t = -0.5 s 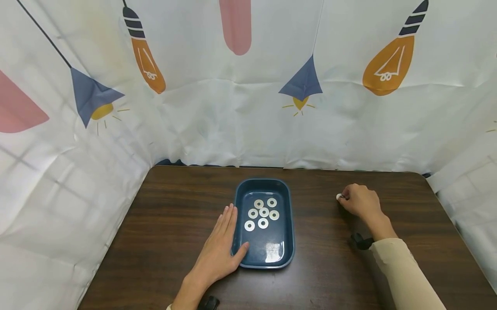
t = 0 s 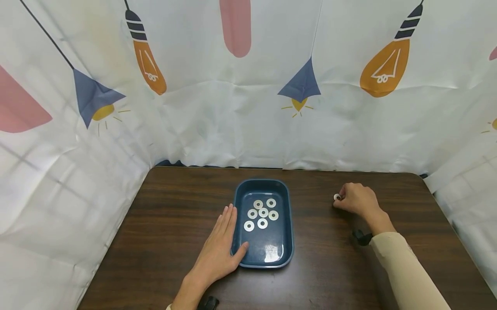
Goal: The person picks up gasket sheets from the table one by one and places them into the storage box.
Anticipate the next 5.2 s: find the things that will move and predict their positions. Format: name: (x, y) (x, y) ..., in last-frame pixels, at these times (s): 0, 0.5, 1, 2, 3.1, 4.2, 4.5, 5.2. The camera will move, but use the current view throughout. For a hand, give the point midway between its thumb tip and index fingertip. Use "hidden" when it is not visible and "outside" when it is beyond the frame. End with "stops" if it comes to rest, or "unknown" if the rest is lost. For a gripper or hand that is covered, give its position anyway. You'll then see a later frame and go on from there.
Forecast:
silver metal washer: (337, 197) (337, 197) (334, 196) (331, 201) (323, 197) (323, 199) (321, 200) (317, 203)
right hand: (335, 201) (334, 200) (331, 200) (329, 206) (319, 199) (319, 202) (318, 202) (314, 205)

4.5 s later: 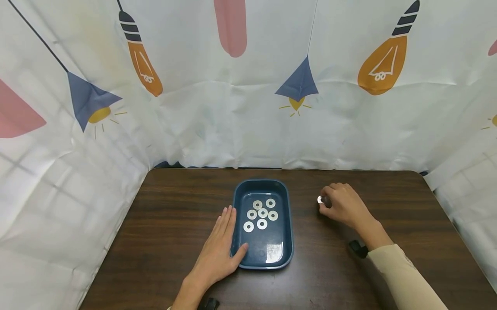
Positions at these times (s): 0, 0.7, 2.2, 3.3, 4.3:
silver metal washer: (321, 200) (317, 203) (296, 210) (286, 213) (275, 215)
right hand: (317, 202) (313, 205) (290, 212) (279, 216) (268, 218)

